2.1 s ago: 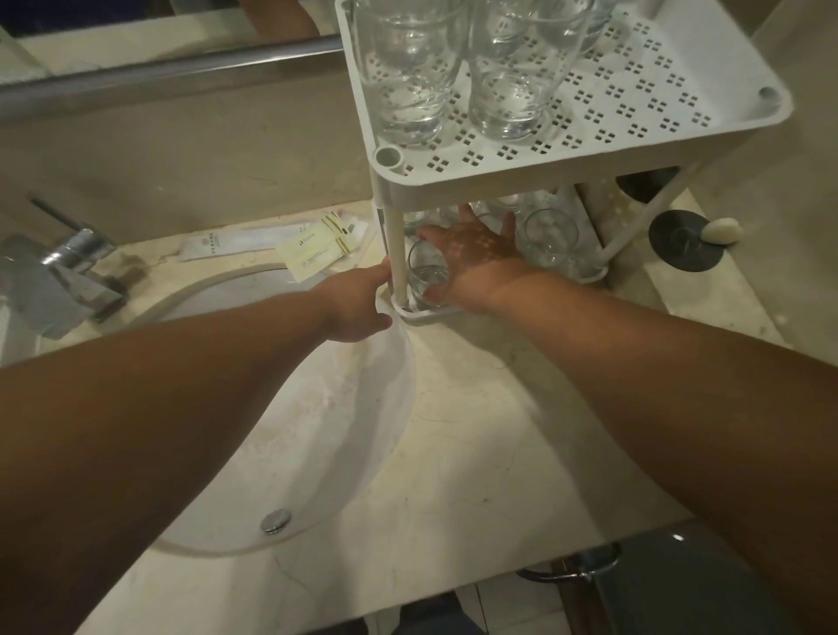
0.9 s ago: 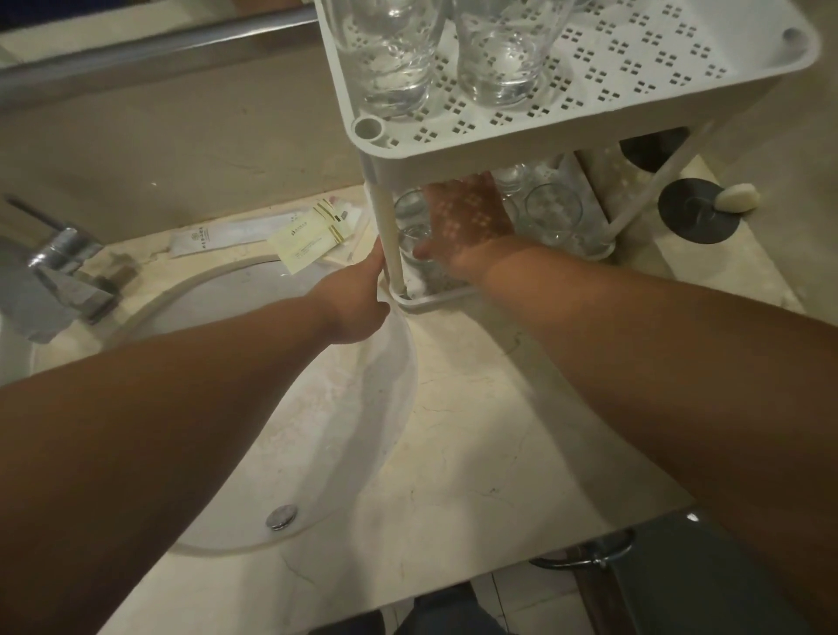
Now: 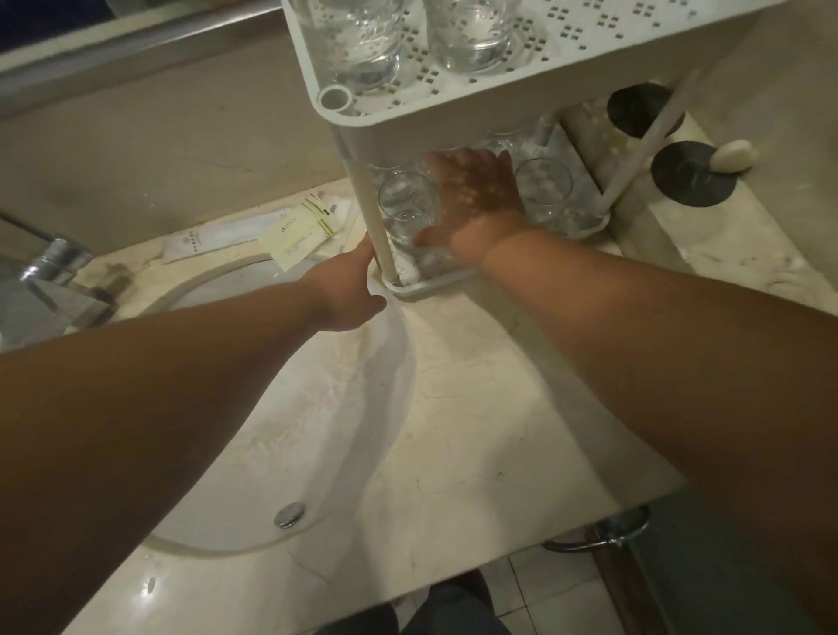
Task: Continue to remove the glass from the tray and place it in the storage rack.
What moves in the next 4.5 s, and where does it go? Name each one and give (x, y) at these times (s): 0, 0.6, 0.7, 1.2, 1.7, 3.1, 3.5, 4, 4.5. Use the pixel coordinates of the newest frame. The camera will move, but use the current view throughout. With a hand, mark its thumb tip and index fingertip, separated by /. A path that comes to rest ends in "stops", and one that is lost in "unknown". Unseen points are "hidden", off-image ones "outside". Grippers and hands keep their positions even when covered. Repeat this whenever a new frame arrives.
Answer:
clear drinking glass: (542, 191) hidden hidden hidden hidden (531, 189) (526, 178) (520, 175) (518, 175)
right hand: (411, 237)/(427, 160) (471, 228)/(497, 168) (473, 228)/(494, 167) (471, 220)/(489, 169) (461, 209)/(486, 160) (514, 204)/(553, 150) (504, 195)/(545, 136) (498, 190)/(539, 120) (500, 189)/(539, 119)

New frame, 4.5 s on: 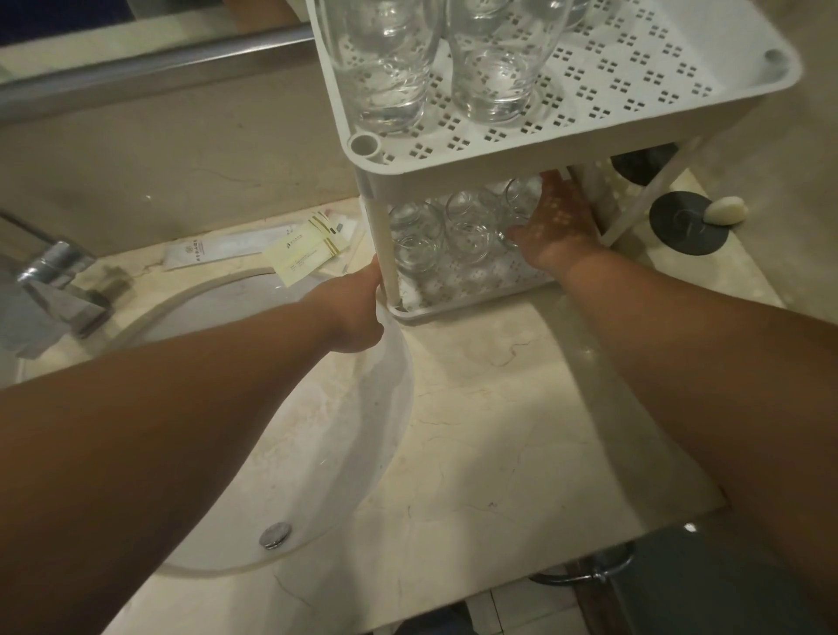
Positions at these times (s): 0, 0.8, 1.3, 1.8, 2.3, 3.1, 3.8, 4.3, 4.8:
clear drinking glass: (524, 211) (505, 216) (517, 217) (528, 217) stops
clear drinking glass: (501, 55) (501, 55) (501, 55) hidden hidden hidden (519, 42) (516, 47) (549, 45)
left hand: (372, 322)/(388, 242) (360, 297)/(346, 213) (283, 176)/(279, 89) outside outside (396, 38)/outside outside (508, 45)/outside (540, 23)/outside
right hand: (505, 223)/(546, 160) (473, 229)/(510, 179) (477, 180)/(480, 130) (372, 10)/outside outside (392, 42)/outside outside (493, 43)/outside (540, 52)/outside

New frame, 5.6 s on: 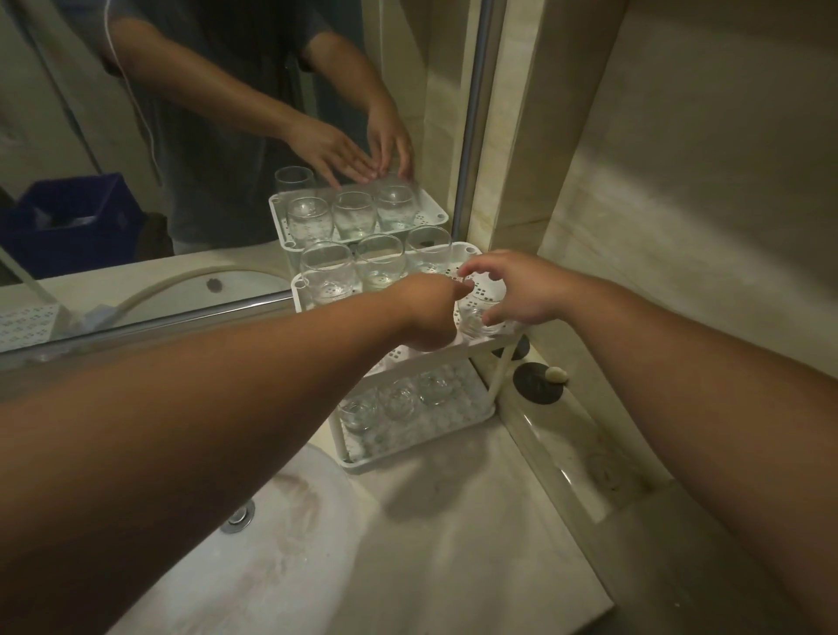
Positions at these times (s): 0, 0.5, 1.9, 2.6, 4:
clear drinking glass: (428, 251) (428, 251) (446, 248) (441, 229) (441, 229)
clear drinking glass: (381, 262) (381, 262) (381, 262) (381, 262) (408, 292)
left hand: (441, 316)/(469, 272) (444, 317)/(481, 274) (358, 285)/(351, 240) stops
right hand: (478, 322)/(455, 272) (484, 321)/(465, 273) (433, 256)/(419, 225) (398, 267)/(369, 206) (406, 295)/(379, 255)

